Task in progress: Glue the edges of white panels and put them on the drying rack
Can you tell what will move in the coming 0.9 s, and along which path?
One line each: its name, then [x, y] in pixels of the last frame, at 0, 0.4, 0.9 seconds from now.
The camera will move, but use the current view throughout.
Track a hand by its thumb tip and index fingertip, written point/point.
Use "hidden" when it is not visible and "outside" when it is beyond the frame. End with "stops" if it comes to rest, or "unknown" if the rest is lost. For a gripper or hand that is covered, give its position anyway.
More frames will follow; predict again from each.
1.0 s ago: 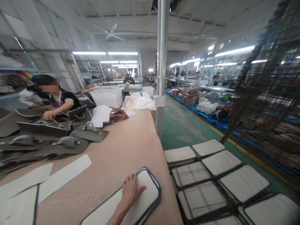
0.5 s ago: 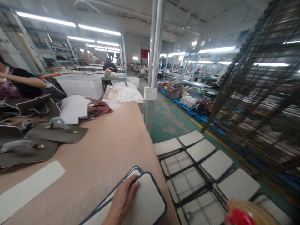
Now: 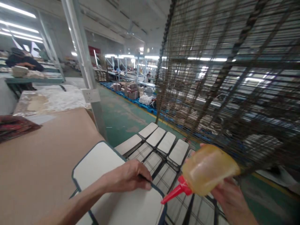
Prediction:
glue bottle with red nozzle: [206, 170] [234, 183] [238, 190]
white panel with dark trim: [117, 191] [145, 202] [146, 215]
left hand: [153, 189]/[148, 195] outside/[180, 213] outside/[188, 221]
right hand: [219, 173]/[204, 148] [254, 191]/[230, 156] [261, 201]/[232, 158]

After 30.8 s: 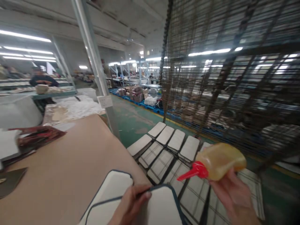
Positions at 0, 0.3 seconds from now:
glue bottle with red nozzle: [218, 161] [276, 182]
white panel with dark trim: [141, 211] [155, 198]
left hand: [151, 194]/[153, 198] [187, 189]/[178, 195]
right hand: [228, 164]/[219, 154] outside/[269, 151]

